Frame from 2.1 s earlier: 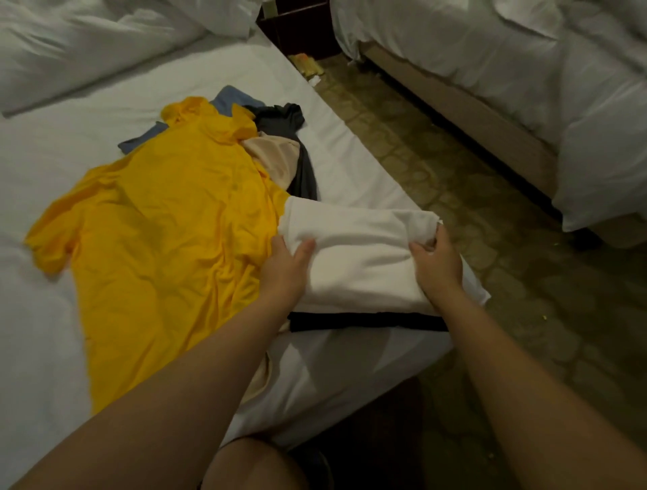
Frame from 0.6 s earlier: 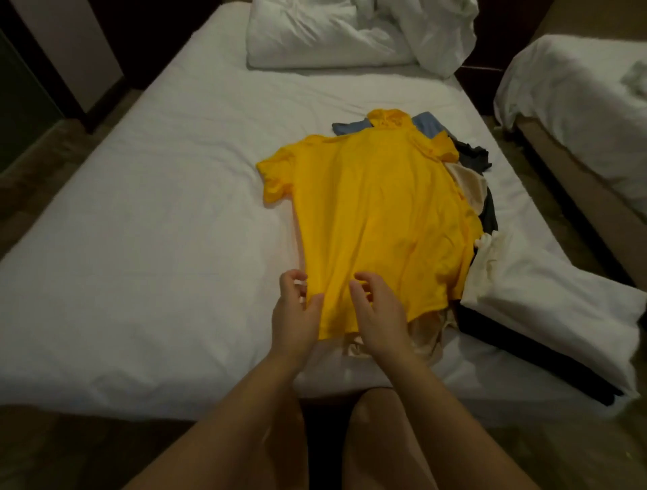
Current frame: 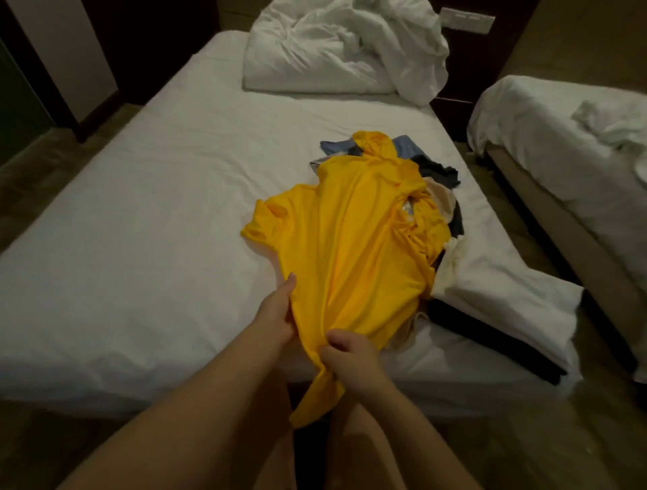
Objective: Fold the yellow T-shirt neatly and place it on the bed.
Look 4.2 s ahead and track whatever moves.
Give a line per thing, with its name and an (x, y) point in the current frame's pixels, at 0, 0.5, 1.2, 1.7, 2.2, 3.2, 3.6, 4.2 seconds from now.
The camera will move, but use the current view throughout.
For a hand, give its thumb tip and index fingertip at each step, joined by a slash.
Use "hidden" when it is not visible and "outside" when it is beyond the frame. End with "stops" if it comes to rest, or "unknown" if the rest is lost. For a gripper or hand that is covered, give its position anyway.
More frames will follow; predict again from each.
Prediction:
plain yellow T-shirt: (344, 268) (336, 262) (338, 279) (350, 306) (377, 283) (394, 201) (358, 251) (301, 279)
left hand: (298, 275)/(311, 285) (316, 308)/(314, 286) (289, 281)/(283, 263) (346, 334)/(359, 289) (409, 198)/(417, 168) unknown
right hand: (319, 349)/(323, 364) (286, 262)/(316, 243) (347, 310)/(350, 307) (314, 250)/(331, 248) (491, 130)/(458, 120) unknown

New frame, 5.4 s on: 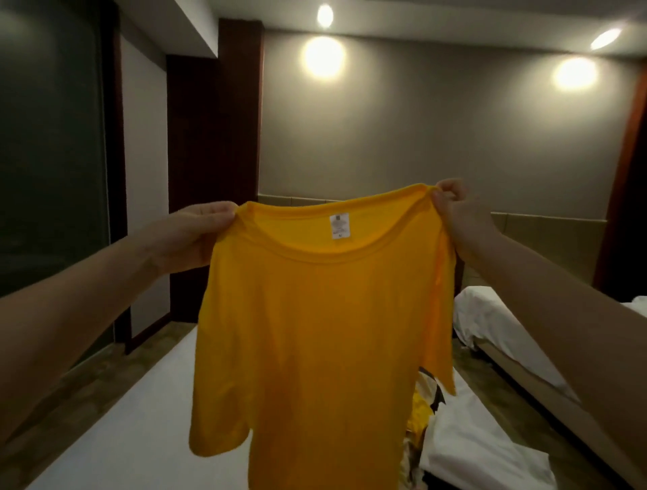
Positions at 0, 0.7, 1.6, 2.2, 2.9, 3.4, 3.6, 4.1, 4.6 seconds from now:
plain yellow T-shirt: (329, 359) (354, 368) (307, 357) (332, 411) (313, 435) (330, 343) (337, 307) (363, 323) (354, 350)
left hand: (230, 223)/(249, 226) (250, 216)/(265, 215) (263, 234)/(259, 240) (327, 318)/(333, 331) (328, 327)/(338, 331) (343, 217)/(345, 209) (348, 209)/(339, 198) (345, 252)/(347, 265) (345, 272)/(340, 279)
right hand: (434, 185)/(428, 184) (458, 190)/(450, 195) (384, 238)/(381, 239) (330, 321)/(323, 335) (332, 328)/(338, 316) (341, 211)/(339, 222) (343, 169)/(342, 184) (354, 179)/(357, 192) (347, 220)/(349, 221)

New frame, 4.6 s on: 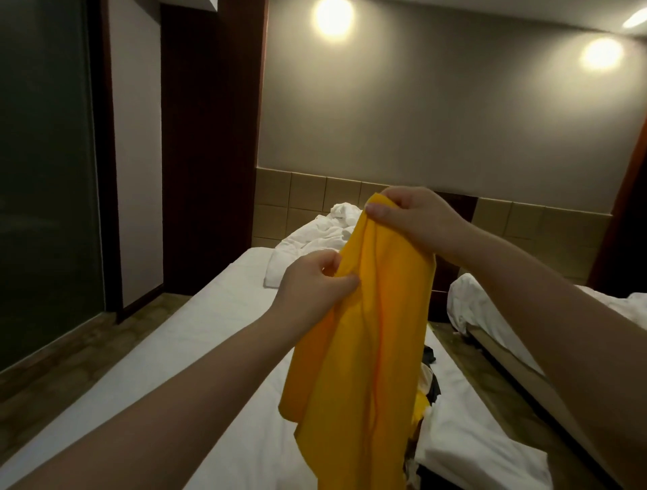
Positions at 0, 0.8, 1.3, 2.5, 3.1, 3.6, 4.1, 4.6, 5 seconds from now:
plain yellow T-shirt: (364, 354) (373, 370) (366, 375) (355, 341) (327, 346) (320, 394) (319, 387) (325, 381) (378, 318)
left hand: (357, 262)/(351, 269) (352, 301)/(360, 303) (330, 313)/(340, 325) (305, 236)/(305, 231) (290, 224)/(296, 224) (361, 275)/(356, 285) (347, 265)/(343, 268) (346, 255)/(341, 265) (321, 246)/(312, 225)
right hand: (365, 200)/(365, 202) (370, 219)/(372, 219) (382, 222)/(383, 223) (420, 207)/(423, 206) (428, 219)/(421, 218) (355, 275)/(365, 254) (392, 279)/(404, 279) (366, 250)/(365, 263) (410, 175)/(404, 177)

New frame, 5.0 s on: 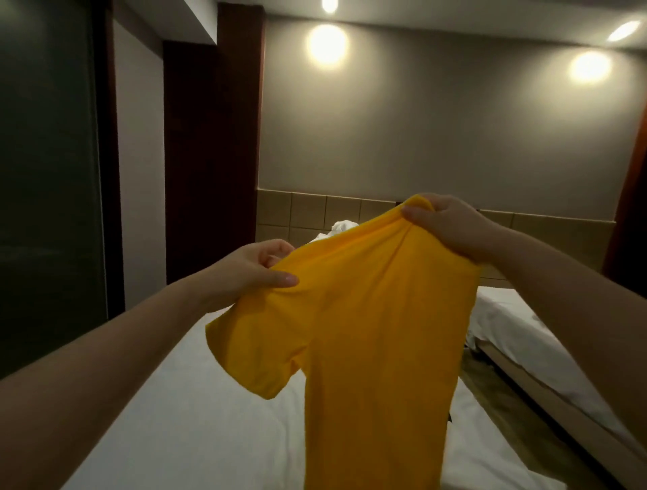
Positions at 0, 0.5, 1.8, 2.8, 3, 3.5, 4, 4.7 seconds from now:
plain yellow T-shirt: (374, 354) (355, 367) (371, 364) (375, 362) (371, 333) (381, 304) (362, 302) (363, 379)
left hand: (312, 284)/(305, 258) (302, 308)/(303, 289) (301, 330)/(292, 341) (293, 265)/(295, 271) (302, 215)/(301, 219) (305, 173)/(303, 185) (300, 158)/(295, 167) (293, 244)/(284, 240)
right hand: (400, 206)/(395, 207) (405, 255)/(402, 245) (383, 233)/(377, 242) (411, 260)/(407, 256) (422, 216)/(416, 211) (420, 201)/(414, 194) (470, 172)/(447, 160) (441, 257)/(442, 262)

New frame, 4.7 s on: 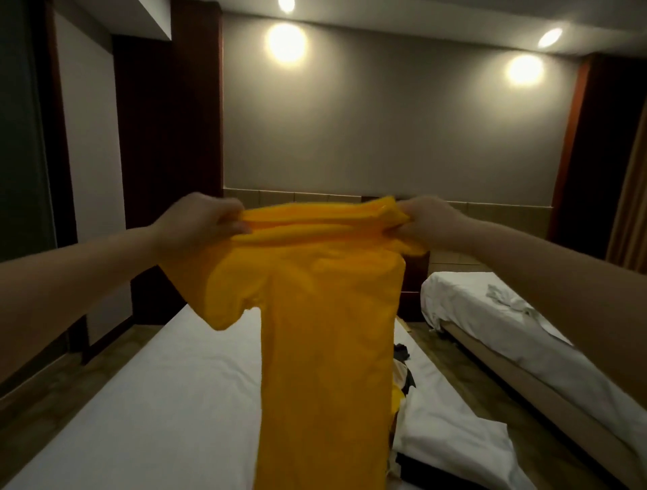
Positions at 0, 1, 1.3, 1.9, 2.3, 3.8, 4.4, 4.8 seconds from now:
plain yellow T-shirt: (326, 338) (312, 321) (307, 330) (294, 266) (285, 459) outside outside outside
left hand: (258, 226)/(250, 225) (230, 223)/(236, 226) (242, 244)/(238, 245) (244, 241)/(241, 243) outside outside outside outside
right hand: (386, 233)/(387, 236) (353, 227)/(354, 222) (330, 240)/(339, 245) (342, 257)/(346, 259) outside outside outside outside

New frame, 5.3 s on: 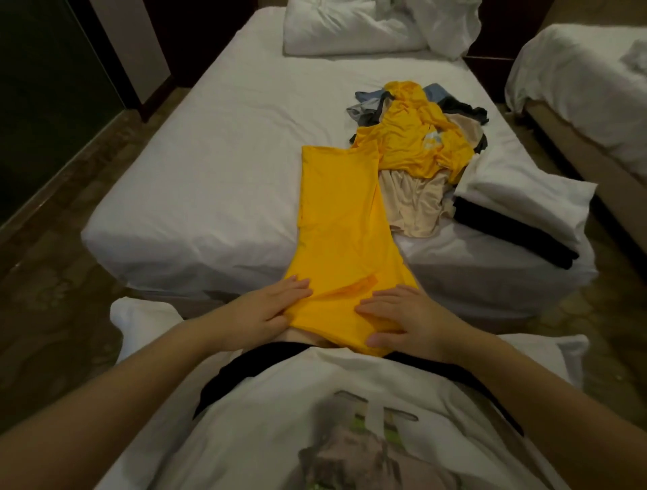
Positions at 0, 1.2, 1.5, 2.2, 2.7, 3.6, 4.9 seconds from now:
plain yellow T-shirt: (344, 248) (346, 196) (339, 191) (336, 203) (339, 206) (339, 197) (336, 205)
left hand: (295, 322)/(315, 285) (298, 204)/(317, 196) (304, 162)/(315, 163) (326, 167)/(318, 181) (318, 167)/(323, 180) (300, 234)/(288, 226) (293, 195)/(292, 200)
right hand: (369, 342)/(351, 304) (406, 196)/(406, 190) (380, 145)/(377, 144) (363, 165)/(363, 169) (365, 166)/(375, 166) (370, 238)/(379, 214) (376, 193)/(374, 195)

